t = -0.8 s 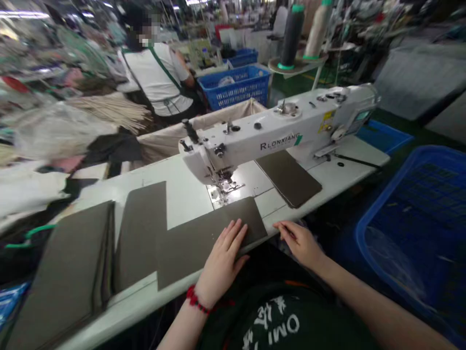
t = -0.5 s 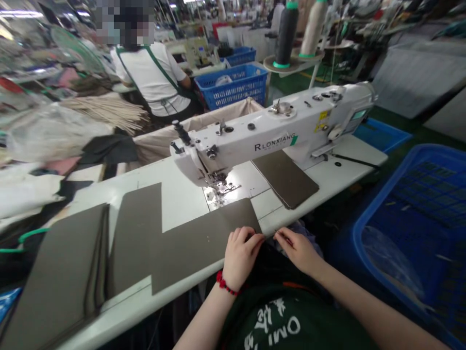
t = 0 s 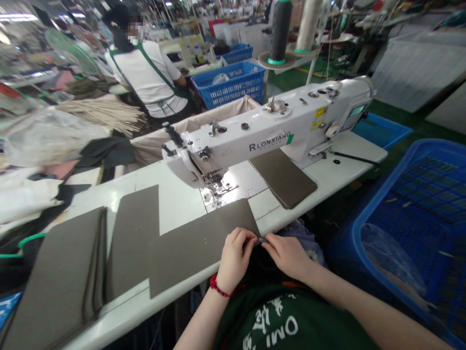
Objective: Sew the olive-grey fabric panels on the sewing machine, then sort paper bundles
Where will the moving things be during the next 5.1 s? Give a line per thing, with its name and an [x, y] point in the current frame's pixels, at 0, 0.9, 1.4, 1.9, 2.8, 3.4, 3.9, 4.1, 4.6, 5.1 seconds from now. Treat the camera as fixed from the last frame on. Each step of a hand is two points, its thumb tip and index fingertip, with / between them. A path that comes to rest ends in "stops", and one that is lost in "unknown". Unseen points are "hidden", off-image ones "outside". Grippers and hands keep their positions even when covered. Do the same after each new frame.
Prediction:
olive-grey fabric panel: [202, 245] [221, 271] [230, 272] outside [48, 285] stops
olive-grey fabric panel: [283, 178] [283, 178] [283, 178] [283, 178] [243, 231] [222, 262] [216, 262] [211, 252] [211, 243] [211, 243]
small thread snips: [264, 240] [284, 197] [288, 197] [285, 208] [247, 292] hidden hidden hidden hidden hidden
left hand: [254, 238]/[256, 241] [146, 279]/[148, 273] [151, 281]/[161, 266] outside [209, 242]/[214, 224] [209, 248]/[204, 232] [209, 251]/[206, 238] [202, 239]/[199, 221] [203, 229]/[201, 212] [202, 228]/[201, 211]
right hand: [266, 244]/[270, 248] [271, 201]/[269, 203] [273, 204]/[273, 205] [274, 212]/[273, 207] [249, 292]/[242, 287] [228, 212]/[216, 204] [225, 210]/[214, 201] [231, 211]/[219, 201] stops

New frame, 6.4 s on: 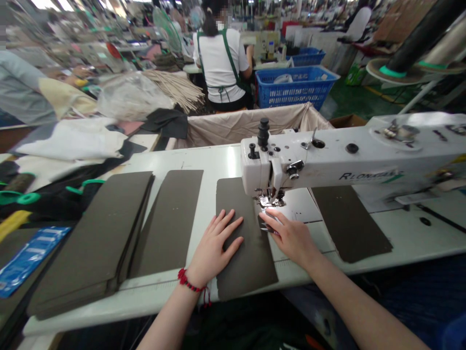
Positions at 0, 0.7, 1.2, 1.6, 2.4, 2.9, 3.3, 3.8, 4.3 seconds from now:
olive-grey fabric panel: [244, 231] [236, 200] [232, 184] [231, 174] [232, 175] [229, 239] [202, 279] [233, 266] [240, 266]
small thread snips: hidden hidden hidden hidden hidden [273, 241] [277, 265] [322, 287] [317, 289]
left hand: [239, 239]/[244, 218] [242, 244]/[246, 222] [250, 241]/[254, 218] [251, 227]/[252, 207] [250, 224]/[249, 202] [243, 299]/[260, 270] [112, 337]/[173, 313] [280, 300]/[284, 263] [299, 287]/[301, 289]
right hand: [275, 231]/[262, 215] [274, 232]/[261, 215] [275, 231]/[261, 215] [275, 231]/[262, 215] [274, 231]/[263, 216] [273, 243]/[258, 227] [282, 269]/[270, 250] [324, 290]/[308, 267] [321, 297]/[320, 298]

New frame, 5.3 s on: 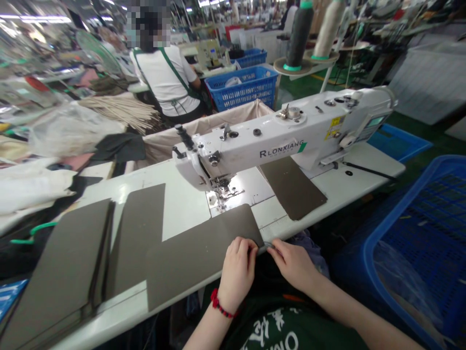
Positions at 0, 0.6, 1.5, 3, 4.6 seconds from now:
olive-grey fabric panel: [202, 253] [200, 253] [198, 256] [217, 262] [43, 284]
small thread snips: [268, 247] [262, 249] [260, 261] [293, 221] hidden
left hand: [254, 249]/[257, 252] [230, 249]/[230, 229] unknown
right hand: [272, 249]/[275, 256] [254, 259]/[257, 248] [264, 256]/[257, 255] [275, 225]/[274, 225] [299, 222]/[293, 205]

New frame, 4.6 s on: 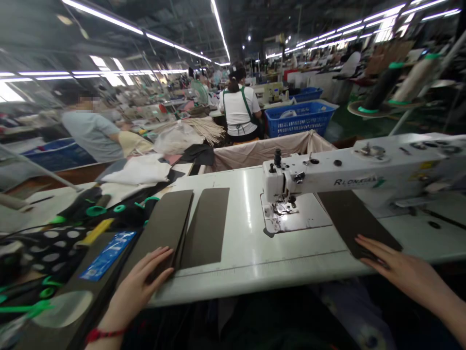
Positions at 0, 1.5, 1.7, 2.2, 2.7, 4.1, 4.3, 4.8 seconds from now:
olive-grey fabric panel: [357, 224] [267, 271] [268, 258] [270, 256] [269, 255] [261, 220] [259, 211] [254, 197]
left hand: [168, 272]/[171, 252] [261, 255]/[265, 238] [262, 241]/[266, 225] unknown
right hand: [366, 259]/[357, 238] [286, 230]/[275, 218] [291, 232]/[280, 218] stops

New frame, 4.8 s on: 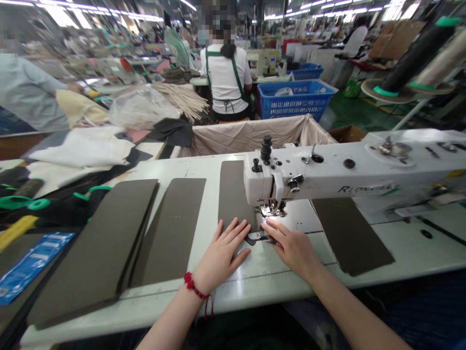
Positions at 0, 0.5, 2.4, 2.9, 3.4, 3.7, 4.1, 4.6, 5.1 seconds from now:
olive-grey fabric panel: [234, 196] [234, 184] [235, 237] [207, 286] [247, 269] [250, 268] stops
small thread snips: hidden hidden hidden [272, 326] [322, 301] [312, 287] [334, 302] [311, 304] [312, 287]
left hand: [249, 251]/[253, 227] [252, 235]/[252, 212] [256, 307]/[259, 269] unknown
right hand: [277, 242]/[263, 225] [278, 241]/[263, 225] [275, 245]/[263, 232] [276, 325]/[261, 292] [329, 305]/[315, 279] [317, 295]/[302, 268] [332, 305]/[326, 300] [314, 314]/[315, 317] [308, 292]/[306, 281]

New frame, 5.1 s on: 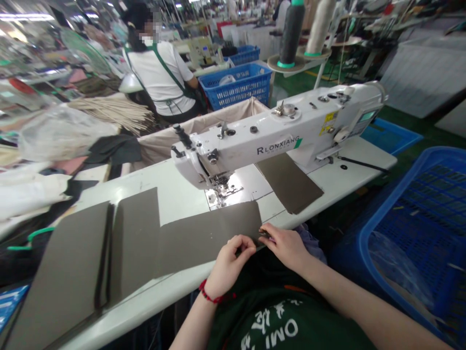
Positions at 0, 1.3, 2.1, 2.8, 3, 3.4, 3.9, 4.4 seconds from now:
olive-grey fabric panel: [208, 238] [188, 276] [51, 279] [54, 281] stops
olive-grey fabric panel: [289, 183] [289, 183] [289, 183] [289, 188] [281, 196] [218, 277] [214, 247] [215, 244]
small thread snips: [265, 234] [253, 214] [295, 211] [309, 222] hidden hidden hidden hidden
left hand: [253, 250]/[253, 254] [87, 285]/[106, 268] [72, 326]/[79, 302] [186, 240]/[188, 223] [212, 237]/[216, 221] [231, 258]/[234, 235] [215, 227]/[216, 208] [217, 224]/[218, 206]
right hand: [261, 239]/[261, 232] [243, 220]/[247, 227] [282, 215]/[280, 205] [313, 221]/[294, 209] [311, 240]/[287, 228] [219, 270]/[208, 262] [234, 215]/[225, 204] [232, 216]/[222, 205]

